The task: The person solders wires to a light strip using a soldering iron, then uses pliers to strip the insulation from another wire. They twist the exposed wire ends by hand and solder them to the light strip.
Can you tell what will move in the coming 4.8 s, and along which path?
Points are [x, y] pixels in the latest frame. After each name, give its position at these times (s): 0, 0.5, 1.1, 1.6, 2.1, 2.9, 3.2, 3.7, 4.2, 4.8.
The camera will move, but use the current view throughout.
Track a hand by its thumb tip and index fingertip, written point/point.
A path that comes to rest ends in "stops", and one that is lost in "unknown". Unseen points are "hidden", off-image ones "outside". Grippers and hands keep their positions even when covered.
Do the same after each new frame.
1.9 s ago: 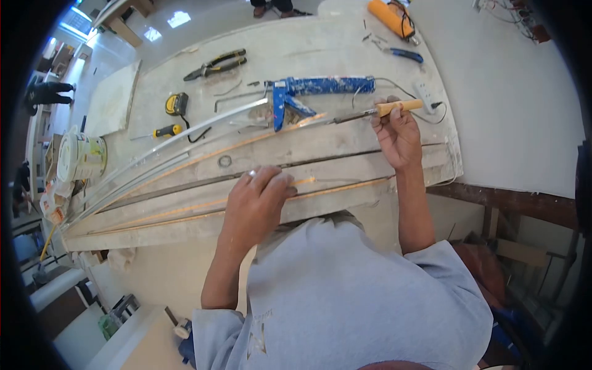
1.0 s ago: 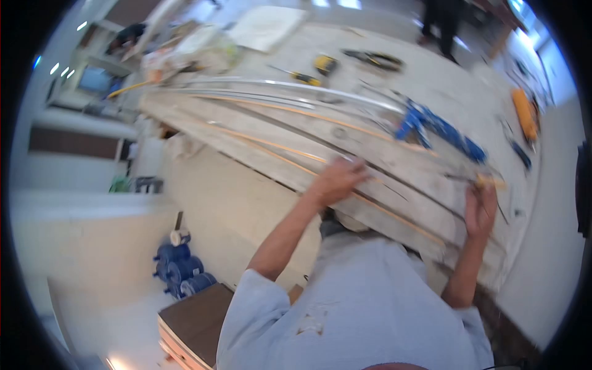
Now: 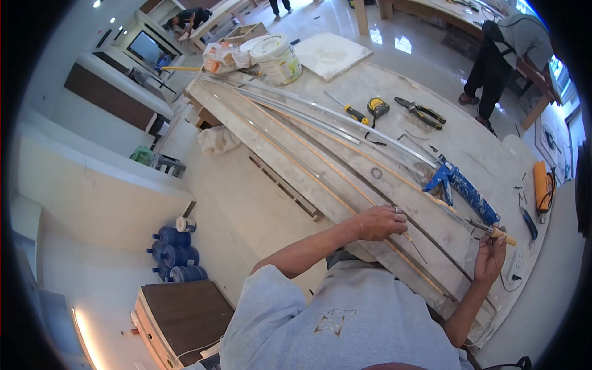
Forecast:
soldering iron with wooden handle: [495, 233] [494, 238] [491, 240] [491, 243] [488, 244] [476, 236] [481, 232] [481, 231] [488, 234] [495, 239]
orange LED light strip: [314, 150] [324, 162] [335, 169] [356, 188] stops
short red wire: hidden hidden hidden hidden hidden [390, 263] [419, 280] [426, 281] [427, 300] [436, 296]
left hand: [393, 231]/[399, 229] [394, 234]/[403, 232] [393, 225]/[403, 220] [373, 231]/[373, 224] [374, 229]/[369, 229] [378, 265]/[373, 261] [415, 285]/[415, 277] [419, 287]/[421, 284] [428, 284]/[424, 269] [441, 277]/[438, 267]
right hand: [502, 236]/[500, 224] [501, 243]/[500, 231] [500, 245]/[499, 236] [500, 248]/[500, 235] [498, 249]/[498, 238] [489, 241]/[486, 234] [493, 230]/[489, 223] [492, 229]/[489, 224] [499, 233]/[496, 226] [507, 241]/[505, 232]

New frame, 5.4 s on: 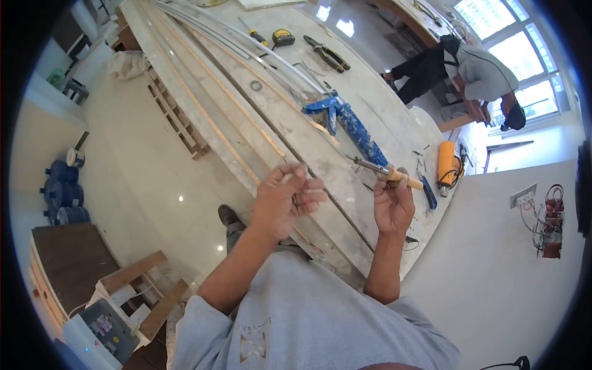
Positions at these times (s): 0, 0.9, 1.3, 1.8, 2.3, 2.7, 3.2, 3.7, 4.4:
soldering iron with wooden handle: [390, 173] [362, 148] [359, 152] [341, 152] [335, 153] stops
short red wire: [296, 207] [320, 182] [288, 172] [288, 166] stops
left hand: [303, 170]/[305, 166] [323, 180]/[325, 178] [288, 168]/[289, 168] [290, 164]/[293, 171] stops
right hand: [406, 178]/[403, 172] [376, 148]/[372, 141] [374, 154]/[371, 145] [354, 153]/[354, 142] [348, 155]/[349, 144] [345, 157]/[346, 144] [343, 157]/[346, 144] [342, 159]/[346, 145] [343, 153]/[344, 147]

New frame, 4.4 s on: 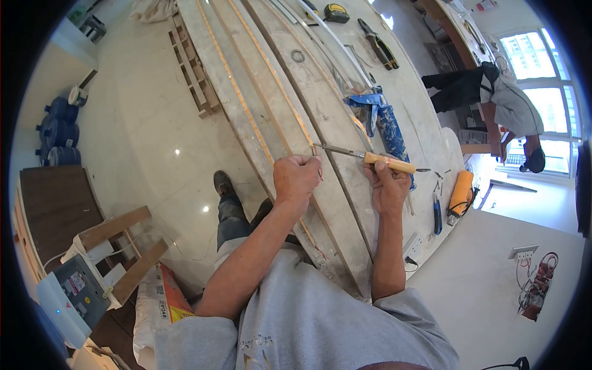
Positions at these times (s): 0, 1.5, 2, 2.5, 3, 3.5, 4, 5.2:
right hand: [379, 161]/[380, 154] [379, 170]/[385, 156] [379, 169]/[384, 157] [378, 170]/[385, 157] [380, 171]/[387, 157] [379, 168]/[384, 156] [383, 165]/[385, 154] [376, 175]/[381, 162]

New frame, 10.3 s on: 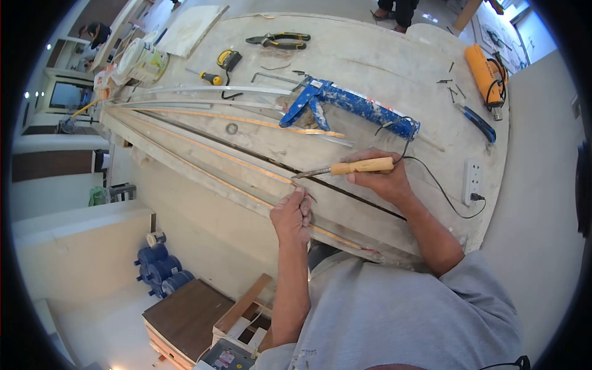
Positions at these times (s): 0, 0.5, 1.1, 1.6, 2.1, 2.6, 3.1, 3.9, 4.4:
soldering iron with wooden handle: [335, 168] [328, 174] [286, 196] [252, 224] [232, 262] [186, 266] [278, 222] outside hidden
orange LED light strip: [204, 144] [204, 144] [204, 144] [204, 144] [204, 144] [211, 153] [204, 143] [108, 122] [89, 106]
short red wire: [300, 189] [300, 189] [298, 190] [300, 192] [300, 194] [300, 194] [302, 187] [181, 109] [125, 56]
left hand: [301, 185]/[303, 192] [299, 183]/[304, 190] [299, 184]/[303, 191] [302, 187]/[306, 196] [325, 211]/[332, 219] [261, 192]/[261, 181] [262, 171]/[263, 163] [125, 121]/[126, 109] [83, 101]/[95, 86]
right hand: [350, 177]/[348, 160] [350, 178]/[347, 161] [352, 177]/[349, 159] [358, 176]/[355, 157] [362, 183]/[361, 164] [400, 192]/[405, 172] [404, 247]/[418, 229] [411, 257]/[432, 241] [412, 240]/[436, 218]

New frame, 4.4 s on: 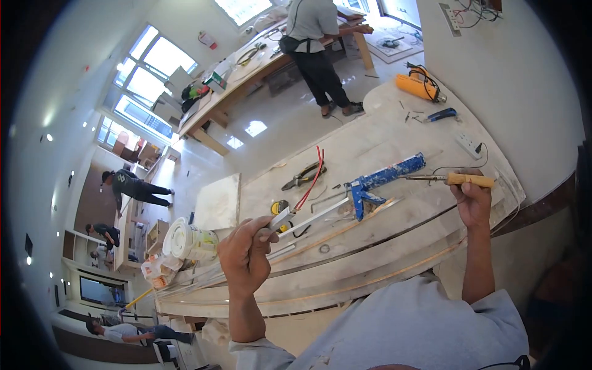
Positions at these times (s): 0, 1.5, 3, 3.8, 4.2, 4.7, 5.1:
soldering iron with wooden handle: [449, 179] [462, 191] [352, 153] [337, 163] stops
orange LED light strip: [211, 261] [250, 258] [236, 242] [219, 245] [229, 253] [246, 265] [256, 262]
short red wire: [315, 178] [372, 195] [356, 148] [350, 141] [368, 166] [390, 197] [377, 200]
left hand: [265, 224]/[269, 214] [309, 228]/[302, 220] [290, 198]/[279, 192] [292, 193]/[277, 181] [304, 213]/[290, 202] [322, 235]/[313, 227] [324, 231]/[315, 222]
right hand: [465, 184]/[463, 167] [483, 195]/[482, 179] [348, 153]/[359, 153] [346, 160]/[354, 156] [411, 131]/[386, 140] [371, 186]/[380, 168] [372, 212]/[384, 186]

